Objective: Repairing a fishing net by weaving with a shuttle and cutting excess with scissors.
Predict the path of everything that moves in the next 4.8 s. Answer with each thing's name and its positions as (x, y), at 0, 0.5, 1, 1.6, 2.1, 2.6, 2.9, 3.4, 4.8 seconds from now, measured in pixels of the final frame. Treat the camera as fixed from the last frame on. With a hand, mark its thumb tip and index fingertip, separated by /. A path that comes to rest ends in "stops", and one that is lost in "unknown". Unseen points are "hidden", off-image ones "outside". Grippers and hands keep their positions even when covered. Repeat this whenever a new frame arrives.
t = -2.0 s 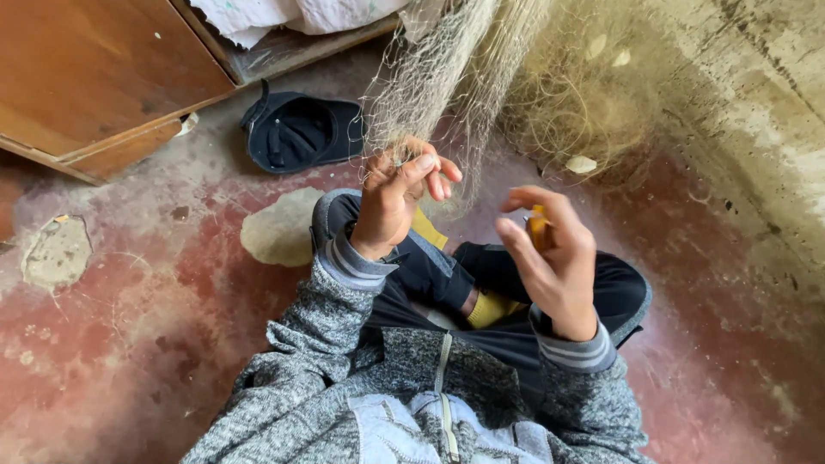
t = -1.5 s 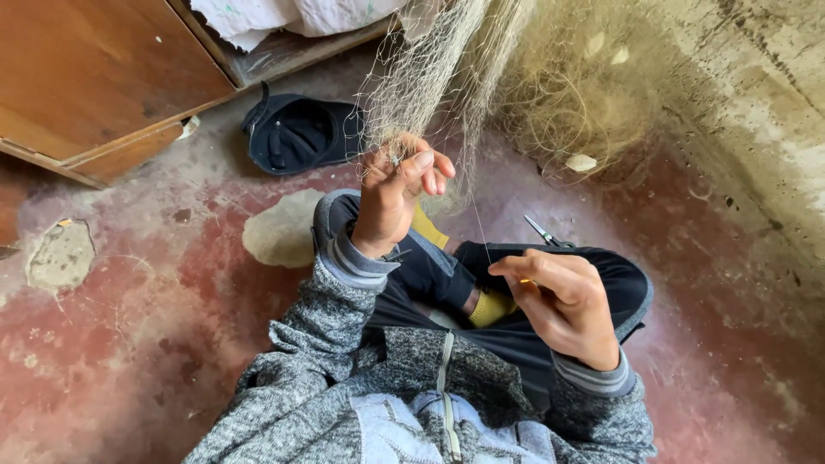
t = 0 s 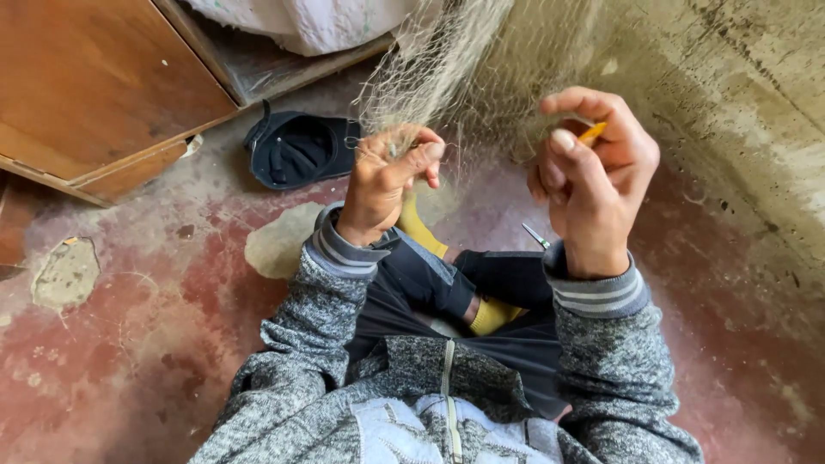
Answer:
yellow netting shuttle: (588, 137) (486, 119) (474, 108) (454, 117) (429, 187) (400, 266) (473, 165) (440, 234) (471, 157)
left hand: (437, 146)/(440, 146) (398, 142)/(412, 154) (404, 141)/(414, 157) (415, 146)/(419, 163) (396, 136)/(426, 157) (435, 164)/(439, 164) (440, 165)/(443, 163) (431, 157)/(437, 160) (453, 176)/(452, 169)
right hand: (560, 130)/(551, 119) (480, 121)/(465, 112) (462, 108)/(454, 96) (445, 117)/(443, 101) (368, 232)/(364, 242) (425, 254)/(390, 264) (480, 167)/(482, 146) (452, 230)/(444, 223) (478, 150)/(474, 146)

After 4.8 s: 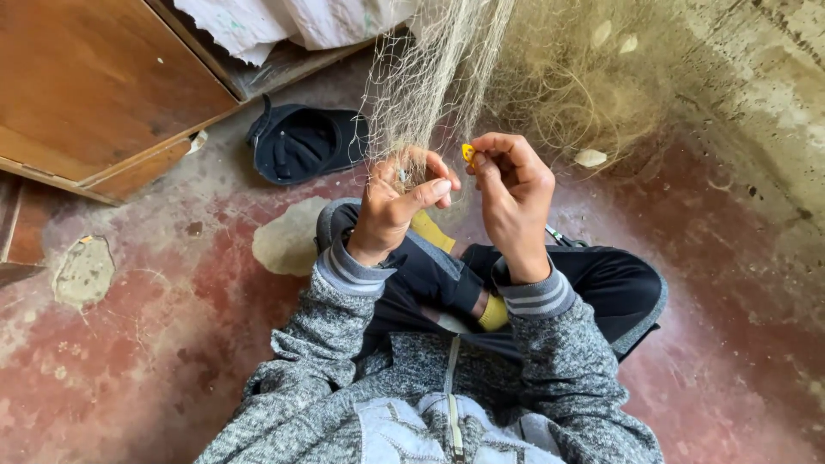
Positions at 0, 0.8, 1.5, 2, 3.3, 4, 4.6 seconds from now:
pale mesh fishing net: (427, 85) (428, 84) (431, 86) (414, 84) (421, 90) (413, 90) (405, 86)
yellow netting shuttle: (470, 159) (477, 204) (489, 237) (522, 216) (587, 146) (506, 164) (486, 190)
left hand: (450, 182)/(450, 173) (436, 183)/(445, 176) (432, 180)/(442, 179) (419, 175)/(429, 175) (423, 182)/(433, 184) (415, 177)/(426, 184) (406, 166)/(413, 173)
right hand: (479, 151)/(474, 147) (460, 211)/(458, 211) (470, 229)/(469, 213) (504, 212)/(490, 204) (556, 149)/(545, 137) (483, 164)/(476, 135) (458, 190)/(457, 184)

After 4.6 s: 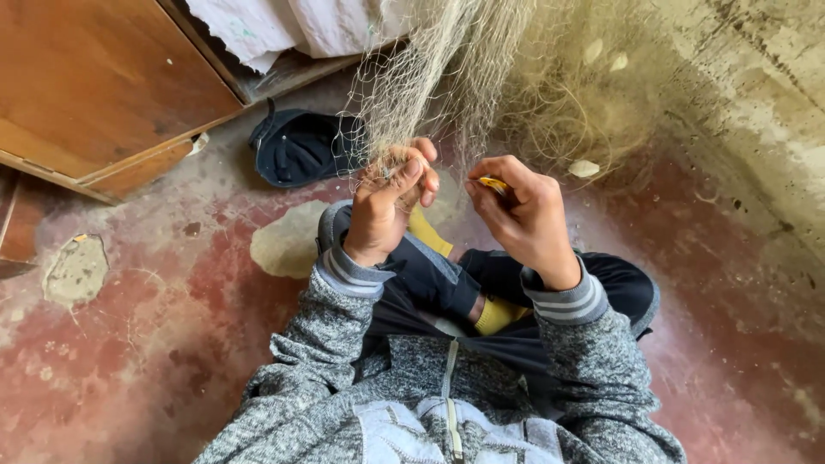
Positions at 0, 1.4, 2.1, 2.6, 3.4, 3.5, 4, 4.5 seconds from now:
pale mesh fishing net: (420, 85) (431, 84) (427, 80) (400, 66) (414, 68) stops
yellow netting shuttle: (495, 186) (495, 188) (381, 237) (487, 192) (472, 166) (470, 164) (462, 150) (461, 152)
left hand: (418, 162)/(424, 168) (415, 165)/(424, 176) (430, 180)/(426, 172) (406, 148)/(407, 172) (411, 143)/(414, 170) (412, 145)/(415, 172) (410, 149)/(420, 183) (417, 153)/(424, 177)
right hand: (468, 185)/(467, 179) (473, 186)/(472, 182) (387, 244)/(377, 247) (480, 185)/(459, 185) (472, 145)/(452, 140) (468, 142)/(451, 137) (456, 140)/(446, 139) (451, 149)/(457, 135)

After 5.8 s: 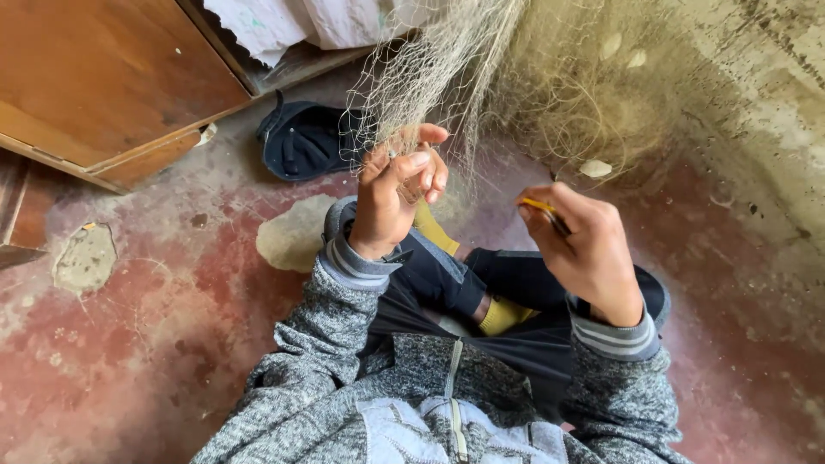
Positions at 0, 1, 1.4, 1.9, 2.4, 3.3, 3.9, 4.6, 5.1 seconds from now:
pale mesh fishing net: (425, 77) (457, 74) (429, 57) (428, 49) (431, 54) (406, 48) (415, 53) stops
yellow netting shuttle: (541, 208) (488, 254) (546, 404) (567, 408) stops
black-handled scissors: (562, 244) (562, 244) (562, 244) (562, 244) (547, 236) (534, 199) (518, 204) (467, 173) (463, 175)
left hand: (425, 157)/(443, 137) (465, 143)/(465, 152) (425, 128)/(430, 150) (413, 126)/(424, 142) (426, 124)/(437, 121) (389, 124)/(402, 139) (391, 146)/(403, 157) (388, 150)/(402, 162) (387, 152)/(402, 165)
right hand: (525, 212)/(520, 205) (493, 249)/(478, 242) (496, 347)/(508, 342) (631, 266)/(627, 229) (548, 239)/(560, 239) (527, 195)/(515, 203) (494, 238)/(511, 186) (470, 208)/(465, 158) (467, 210)/(463, 164)

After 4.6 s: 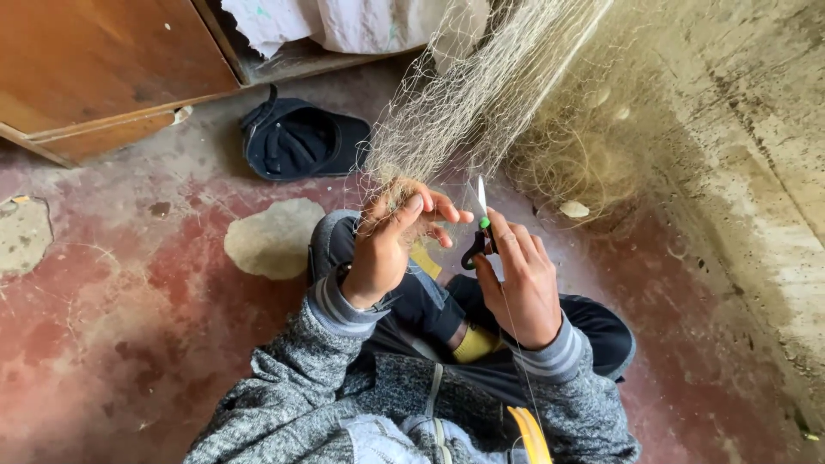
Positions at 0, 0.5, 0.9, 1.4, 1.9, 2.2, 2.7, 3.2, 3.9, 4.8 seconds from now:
pale mesh fishing net: (459, 106) (459, 107) (458, 106) (460, 120) (489, 131) (488, 139) (483, 143) (482, 145) (480, 145) (458, 97)
black-handled scissors: (485, 223) (480, 225) (578, 234) (613, 239) (549, 223) (536, 222) (531, 220) (522, 220) (512, 223) (567, 276)
left hand: (417, 198)/(430, 211) (416, 200)/(429, 214) (413, 179)/(421, 191) (415, 186)/(426, 195) (439, 209)/(446, 218) (436, 223)/(445, 231) (436, 227)/(444, 236) (432, 235)/(444, 243) (429, 237)/(441, 245) (340, 150)/(398, 141)
right hand: (481, 257)/(487, 210) (478, 259)/(484, 216) (543, 266)/(569, 221) (595, 270)/(615, 237) (536, 257)/(555, 215) (537, 253)/(547, 207) (537, 252)/(541, 210) (525, 252)/(530, 210) (516, 255)/(519, 219) (588, 277)/(582, 256)

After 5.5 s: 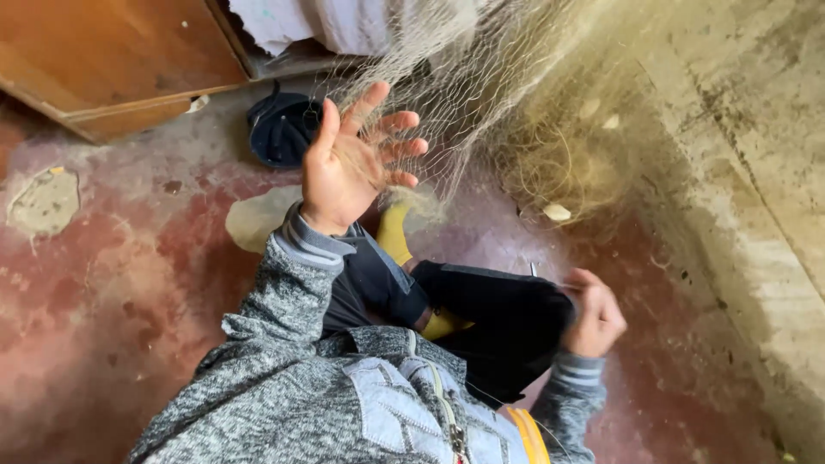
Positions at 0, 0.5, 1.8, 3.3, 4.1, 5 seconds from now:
pale mesh fishing net: (454, 101) (421, 109) (506, 203) (464, 137) (483, 140) (493, 159)
left hand: (324, 105)/(383, 86) (290, 129)/(337, 104) (407, 217)/(419, 226) (355, 165)/(358, 176) (397, 162)/(399, 169) (422, 176)/(424, 182)
right hand: (582, 285)/(568, 276) (499, 216)/(471, 169) (524, 284)/(512, 283) (501, 234)/(488, 239) (539, 221)/(524, 226) (545, 230)/(534, 219)

